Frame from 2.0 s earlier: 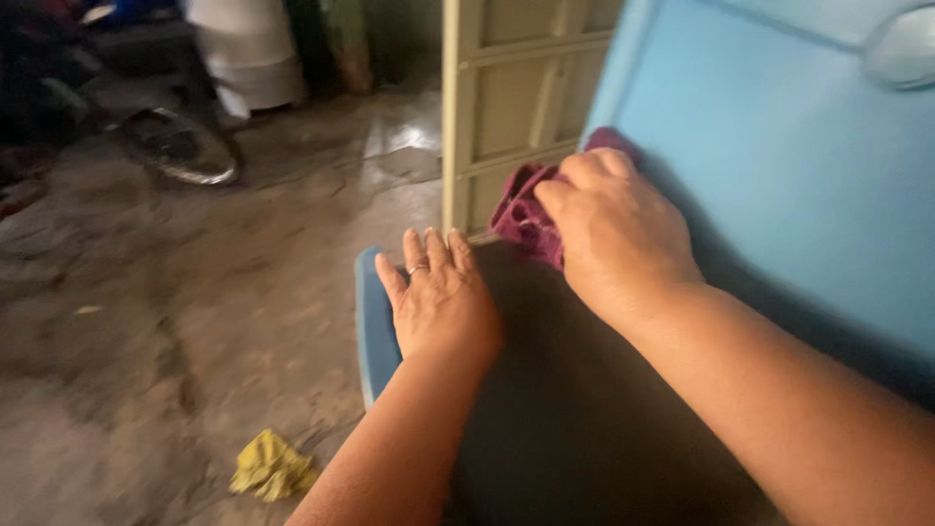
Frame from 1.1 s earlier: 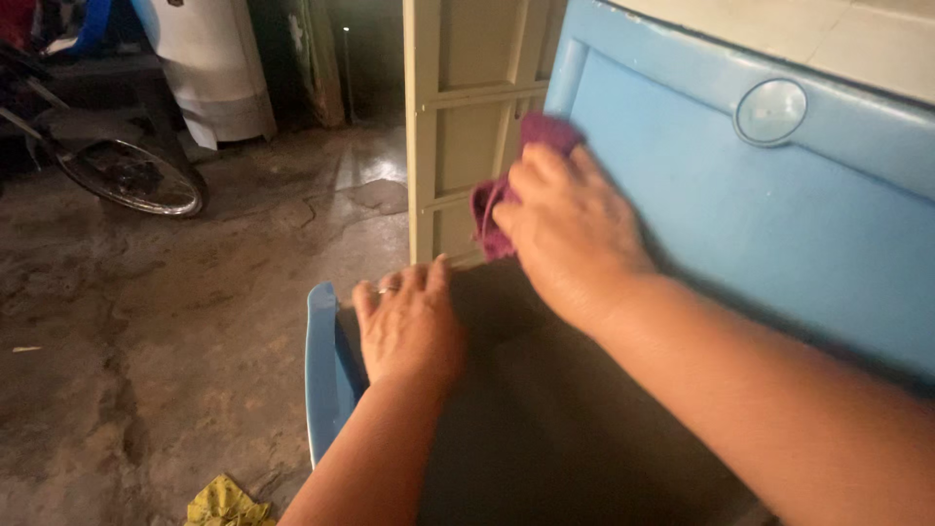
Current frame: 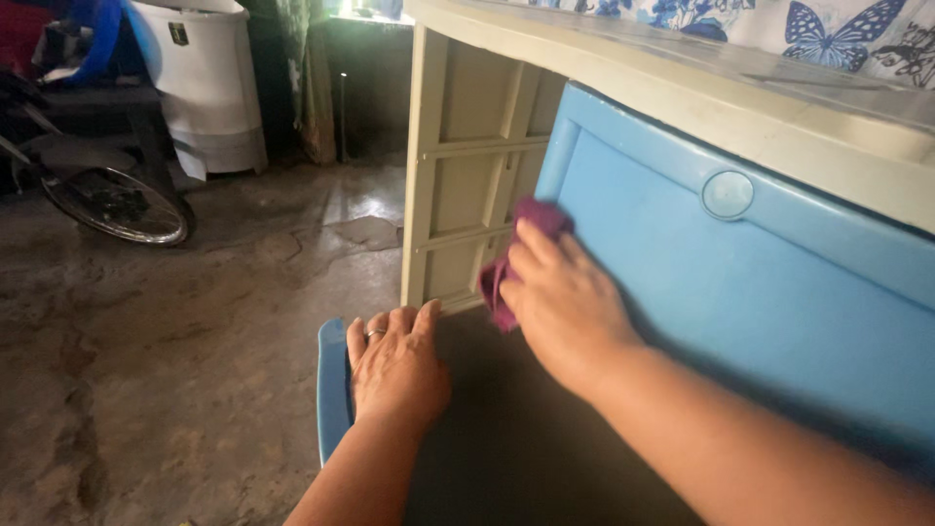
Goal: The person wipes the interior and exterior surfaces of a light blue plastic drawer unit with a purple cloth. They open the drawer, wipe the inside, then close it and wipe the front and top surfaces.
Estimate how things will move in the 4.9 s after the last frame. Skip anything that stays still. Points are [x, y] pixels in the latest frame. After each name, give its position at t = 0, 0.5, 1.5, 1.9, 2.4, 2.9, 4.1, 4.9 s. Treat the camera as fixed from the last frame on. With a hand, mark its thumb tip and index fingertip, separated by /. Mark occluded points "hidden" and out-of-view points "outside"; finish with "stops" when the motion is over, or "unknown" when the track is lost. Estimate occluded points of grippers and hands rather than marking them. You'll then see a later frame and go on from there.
purple cloth: [520, 251] [532, 196] [445, 305] [490, 373] [509, 399] [511, 402] [457, 434] [387, 488]
left hand: [427, 357]/[433, 297] [428, 357]/[431, 296] [379, 360]/[377, 318] [385, 374]/[373, 309] [414, 355]/[400, 299] [344, 374]/[343, 316] [344, 352]/[319, 313] [322, 344]/[324, 319]
right hand: [516, 301]/[517, 298] [540, 253]/[521, 237] [427, 346]/[398, 321] [516, 378]/[493, 351] [516, 404]/[513, 387] [501, 431]/[477, 401] [432, 492]/[399, 454] [373, 432]/[358, 464]

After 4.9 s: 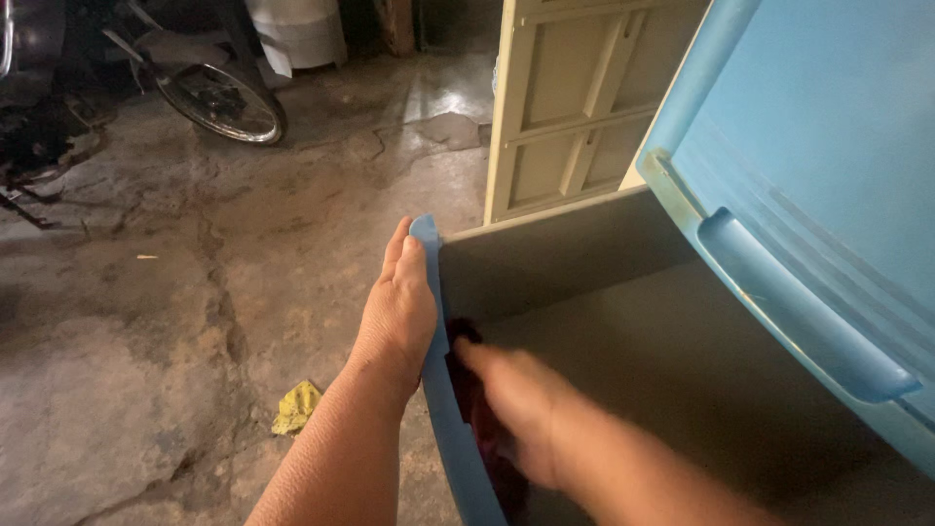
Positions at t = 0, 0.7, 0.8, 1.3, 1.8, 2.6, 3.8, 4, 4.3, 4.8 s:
purple cloth: [470, 394] [411, 218] [412, 219] [575, 205] [565, 202] [524, 202] [544, 193] [551, 219] [564, 191] [552, 220]
left hand: [410, 243]/[412, 220] [419, 256]/[433, 255] [422, 249]/[434, 237] [452, 264]/[409, 209] [492, 279]/[481, 206] [514, 248]/[472, 195] [468, 217]/[440, 210] [465, 213]/[447, 215] [465, 213]/[441, 208] [466, 216]/[448, 208]
right hand: [459, 339]/[443, 368] [427, 277]/[420, 242] [440, 277]/[430, 244] [588, 232]/[587, 187] [589, 251]/[573, 197] [531, 263]/[524, 231] [550, 260]/[546, 206] [486, 286]/[477, 236] [575, 246]/[575, 195] [488, 280]/[484, 237]

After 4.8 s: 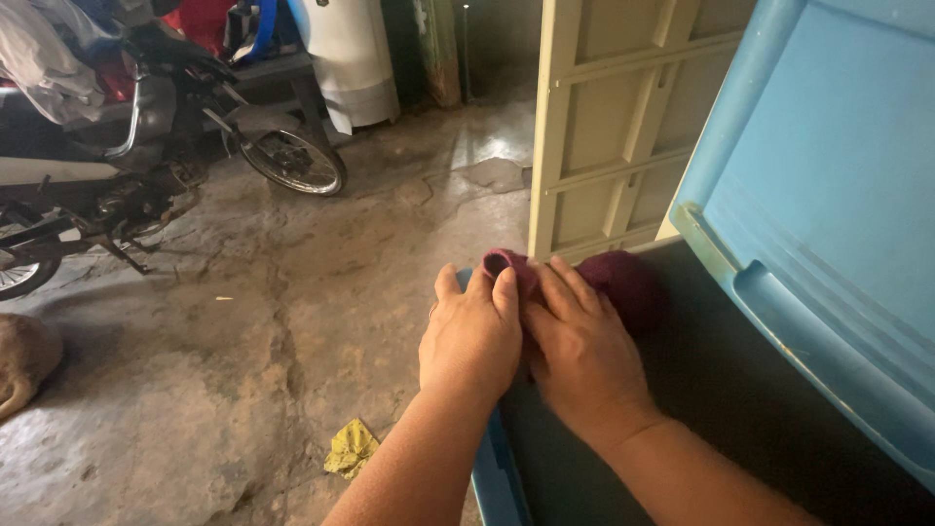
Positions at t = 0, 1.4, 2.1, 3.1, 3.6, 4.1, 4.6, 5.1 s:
purple cloth: [587, 278] [560, 262] [594, 254] [493, 357] [587, 250] [518, 252] [484, 274] [590, 252]
left hand: [506, 275]/[490, 266] [504, 271]/[487, 264] [502, 274]/[465, 253] [432, 283]/[468, 286] [553, 302]/[556, 283] [437, 253]/[545, 253] [497, 343]/[473, 287] [492, 346]/[440, 282]
right hand: [528, 334]/[523, 295] [568, 321]/[556, 273] [603, 315]/[600, 272] [521, 346]/[495, 324] [635, 205]/[606, 187] [504, 313]/[503, 244] [524, 309]/[498, 295] [611, 290]/[596, 270]

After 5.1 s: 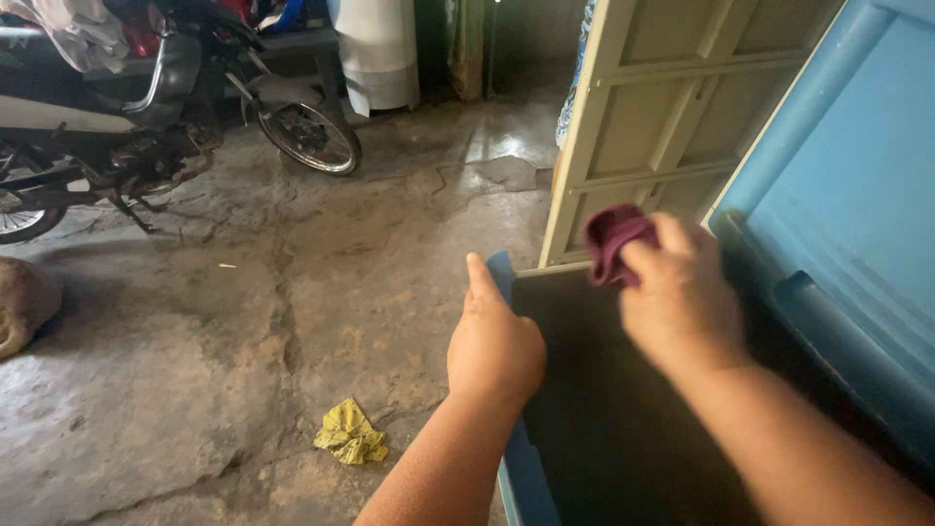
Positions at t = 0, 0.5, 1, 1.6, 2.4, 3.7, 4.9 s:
purple cloth: [617, 241] [597, 248] [522, 260] [503, 274] [485, 261] [527, 255] [612, 258]
left hand: [510, 326]/[463, 260] [509, 321]/[469, 257] [508, 323]/[466, 258] [522, 302]/[491, 270] [483, 280]/[448, 250] [509, 258]/[512, 262] [502, 335]/[473, 258]
right hand: [633, 280]/[620, 259] [632, 282]/[605, 260] [554, 290]/[537, 281] [538, 312]/[513, 294] [523, 288]/[499, 273] [535, 306]/[515, 292] [642, 293]/[614, 276]

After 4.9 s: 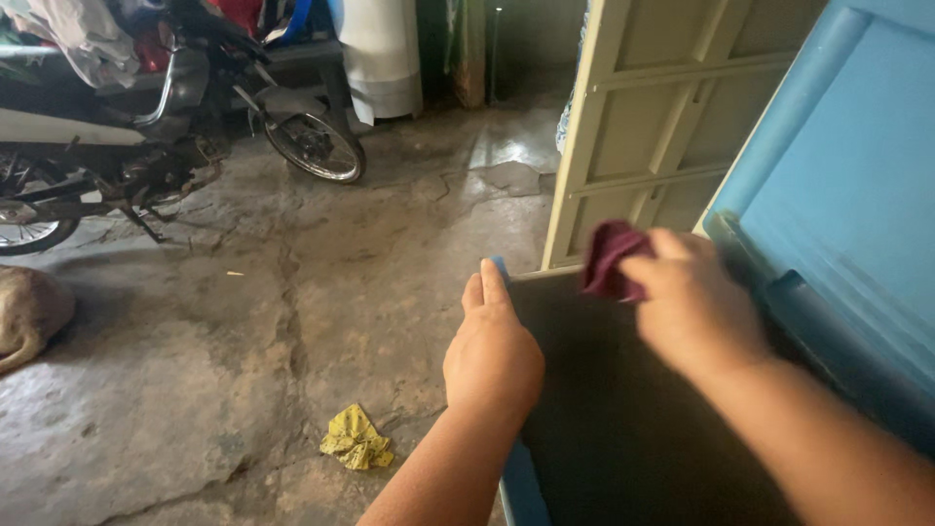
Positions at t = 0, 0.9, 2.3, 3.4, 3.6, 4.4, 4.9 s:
purple cloth: [614, 259] [622, 255] [484, 287] [495, 277] [508, 304] [503, 307] [535, 230]
left hand: [505, 336]/[476, 261] [502, 331]/[476, 263] [432, 272]/[451, 257] [460, 271]/[444, 252] [459, 275]/[444, 255] [453, 273]/[463, 264] [510, 310]/[467, 266]
right hand: [644, 293]/[616, 277] [652, 295]/[623, 270] [495, 332]/[488, 309] [502, 315]/[502, 307] [511, 356]/[502, 333] [508, 360]/[502, 342] [540, 250]/[541, 243]

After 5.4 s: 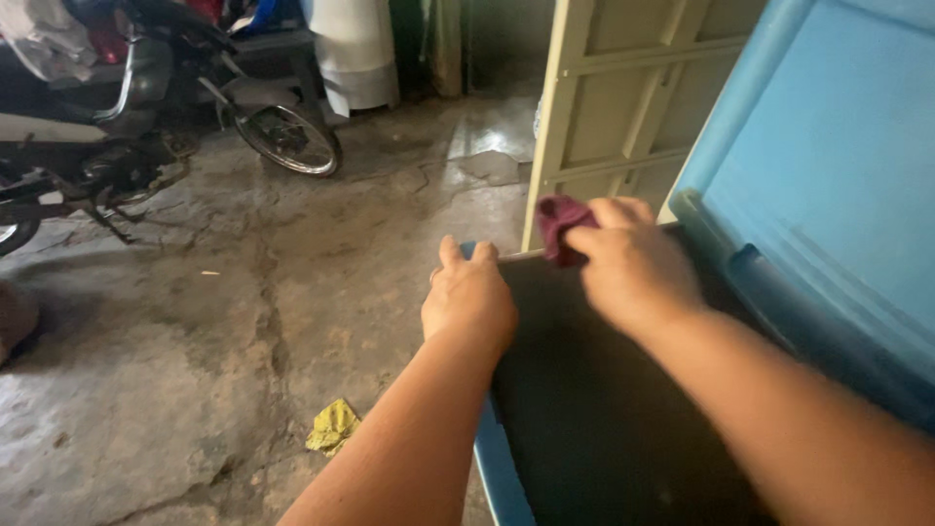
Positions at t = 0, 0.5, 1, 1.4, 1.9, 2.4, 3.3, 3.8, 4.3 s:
purple cloth: [564, 228] [548, 227] [563, 232] [554, 229] [576, 223] [501, 241] [497, 244] [550, 210] [432, 298]
left hand: [491, 296]/[489, 257] [486, 291]/[482, 259] [485, 296]/[484, 255] [488, 298]/[484, 254] [481, 289]/[468, 229] [493, 286]/[469, 232] [481, 273]/[461, 230] [457, 230]/[464, 242] [368, 272]/[444, 256]
right hand: [596, 262]/[570, 248] [569, 266]/[547, 249] [597, 270]/[571, 253] [578, 266]/[556, 253] [613, 265]/[580, 239] [518, 290]/[503, 277] [511, 292]/[496, 273] [565, 251]/[544, 219] [477, 353]/[439, 327]

